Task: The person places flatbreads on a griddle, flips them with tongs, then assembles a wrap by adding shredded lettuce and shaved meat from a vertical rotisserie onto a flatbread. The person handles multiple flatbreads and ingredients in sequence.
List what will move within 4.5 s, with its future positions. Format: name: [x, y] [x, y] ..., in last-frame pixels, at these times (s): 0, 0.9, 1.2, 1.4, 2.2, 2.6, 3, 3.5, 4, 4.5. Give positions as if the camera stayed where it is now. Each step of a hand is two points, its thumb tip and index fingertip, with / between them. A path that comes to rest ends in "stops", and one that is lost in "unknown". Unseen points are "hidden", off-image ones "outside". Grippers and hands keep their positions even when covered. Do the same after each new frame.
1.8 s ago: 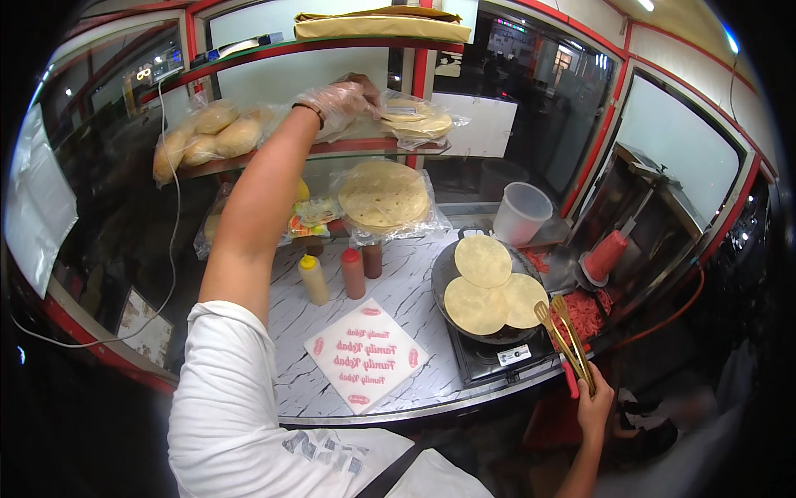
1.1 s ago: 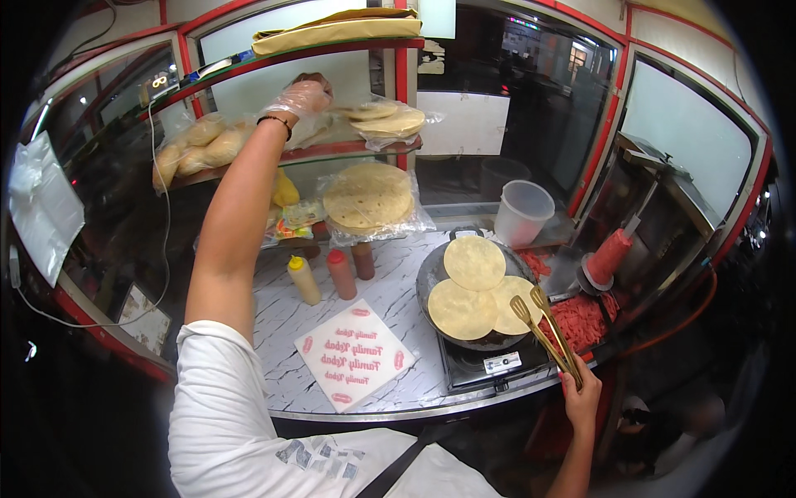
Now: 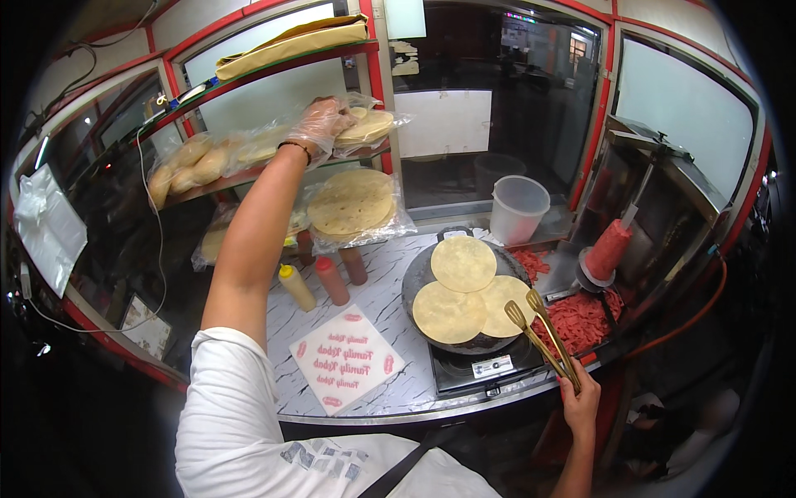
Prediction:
gold metal tongs: [547, 336] [558, 343] [545, 335] [546, 337] [549, 341] [552, 343] [531, 336] [483, 330] [512, 331] [546, 346]
flatbread with brown spots: [348, 117] [340, 114] [348, 107] [345, 117] [353, 143] [350, 122] stops
left hand: [355, 121]/[345, 117] [339, 88]/[335, 90] [333, 104]/[339, 97] [334, 107]/[331, 107] [343, 119]/[344, 111] [329, 111]/[324, 122] [282, 228]/[277, 230] [325, 352]/[324, 357] [333, 360]/[333, 351] [330, 363]/[331, 352]
right hand: [565, 380]/[572, 360] [574, 385]/[582, 364] [564, 380]/[572, 359] [563, 381]/[572, 359] [567, 387]/[575, 367] [571, 385]/[579, 364] [545, 373]/[554, 353] [503, 366]/[510, 345] [528, 361]/[535, 343] [581, 370]/[579, 349]

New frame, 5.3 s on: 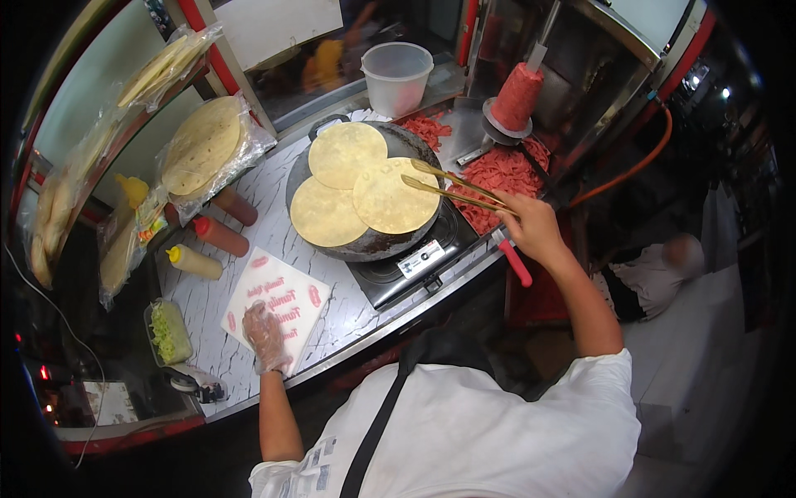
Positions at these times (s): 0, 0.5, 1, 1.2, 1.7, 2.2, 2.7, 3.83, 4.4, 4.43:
gold metal tongs: [460, 190] [461, 177] [376, 113] [375, 116] [400, 154] [446, 189] [366, 226] [405, 196] [409, 152] [413, 150]
small round flatbread: [348, 154] [348, 154] [339, 130] [342, 126] [348, 144] stops
right hand: [497, 215]/[492, 194] [502, 198]/[496, 177] [417, 115]/[410, 109] [423, 120]/[413, 105] [441, 164]/[432, 147] [492, 208]/[486, 188] [423, 238]/[396, 226] [453, 217]/[445, 196] [431, 181]/[429, 163] [439, 182]/[437, 163]

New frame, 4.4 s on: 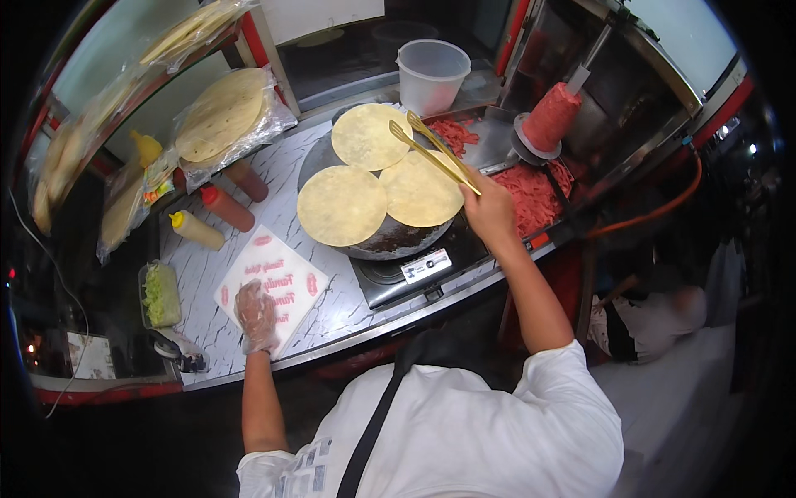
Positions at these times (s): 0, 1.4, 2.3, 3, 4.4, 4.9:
gold metal tongs: [437, 153] [438, 199] [384, 240] [289, 280] stops
left hand: [265, 298]/[259, 284] [280, 299]/[278, 284] [283, 298]/[282, 284] [272, 293]/[271, 287] [255, 107]/[245, 107] [219, 70]/[210, 75]
right hand: [458, 190]/[459, 170] [470, 228]/[480, 209] [422, 277]/[432, 256] [330, 308]/[331, 284] [516, 290]/[519, 271] [516, 294]/[519, 277]

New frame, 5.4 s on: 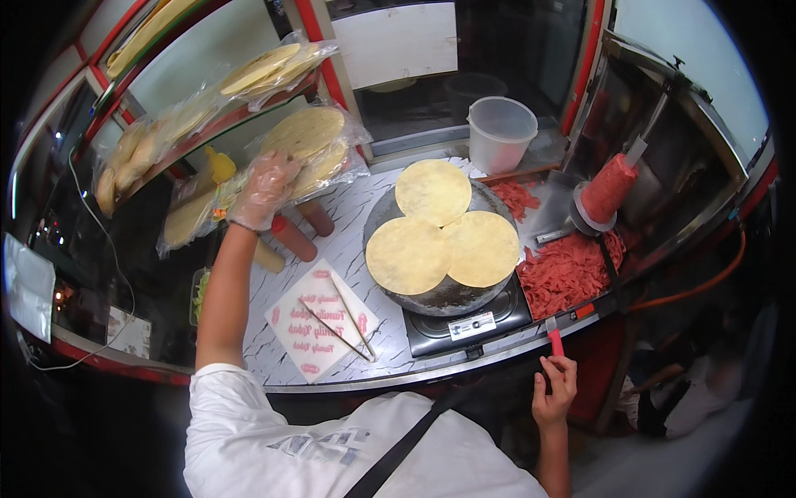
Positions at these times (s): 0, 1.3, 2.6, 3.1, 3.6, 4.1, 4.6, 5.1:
plastic bag of large flatbreads: [303, 147] [290, 163] [298, 156] stops
brown sauce bottle with blue cap: [316, 217] [316, 217] [316, 217] [316, 217] [316, 217] [325, 213] [332, 223] [332, 223]
left hand: [289, 183]/[300, 163] [264, 204]/[262, 194] [249, 173]/[250, 161] [259, 286]/[258, 279] [291, 290]/[289, 282] [290, 303]/[290, 295] [288, 280]/[280, 273] [287, 255]/[275, 246]
right hand: [536, 375]/[542, 360] [490, 387]/[495, 373] [456, 388]/[456, 374] [363, 354]/[372, 322] [342, 298]/[357, 266] [330, 226]/[345, 204] [355, 285]/[365, 261] [365, 348]/[379, 336]

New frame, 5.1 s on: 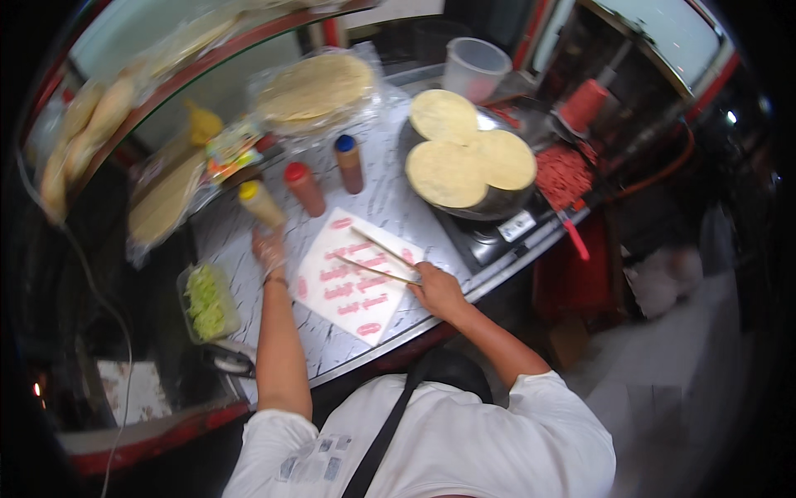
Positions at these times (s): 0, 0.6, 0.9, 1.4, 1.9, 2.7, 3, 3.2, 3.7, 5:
gold metal tongs: [383, 259] [494, 204] [539, 213] [546, 186] [501, 186] [545, 137] [516, 129] [519, 137] [520, 156] [533, 152]
left hand: [277, 224]/[259, 220] [323, 264]/[296, 250] [305, 269]/[290, 255] [318, 268]/[302, 261] [315, 271]/[298, 265] stops
right hand: [409, 289]/[418, 272] [521, 236]/[529, 216] [580, 224]/[569, 207] [583, 205]/[578, 188] [535, 204]/[533, 184] [563, 158]/[563, 150] [528, 146]/[529, 146] [530, 151]/[531, 149] [539, 169]/[538, 165] [547, 165]/[547, 162]

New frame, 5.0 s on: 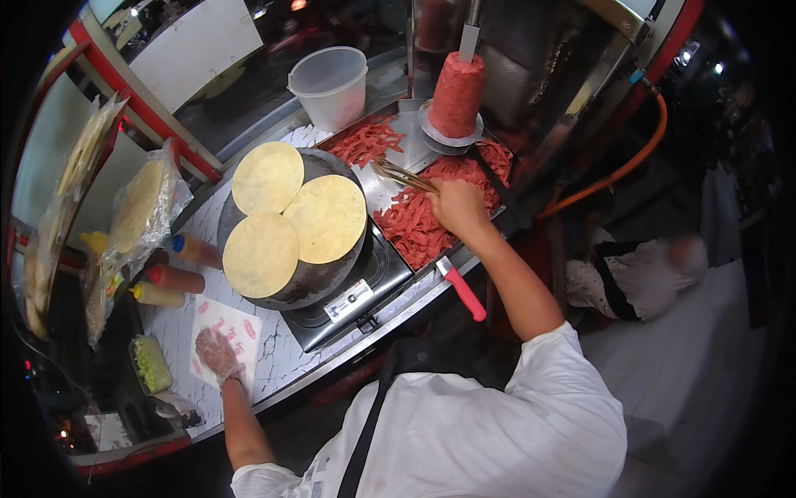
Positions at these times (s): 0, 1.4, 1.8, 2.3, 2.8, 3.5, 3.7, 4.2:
gold metal tongs: [407, 178] [386, 154] [390, 158] [353, 201] [349, 226] [393, 211] [350, 231] [382, 219]
small round flatbread: [326, 219] [326, 219] [326, 219] [326, 219] [326, 219] [325, 233] [325, 236] [334, 219]
right hand: [428, 191]/[432, 185] [404, 172]/[413, 167] [411, 175]/[418, 168] [399, 227]/[392, 202] [400, 246]/[392, 222] [439, 226]/[433, 200] [405, 237]/[399, 215] [430, 234]/[423, 212]

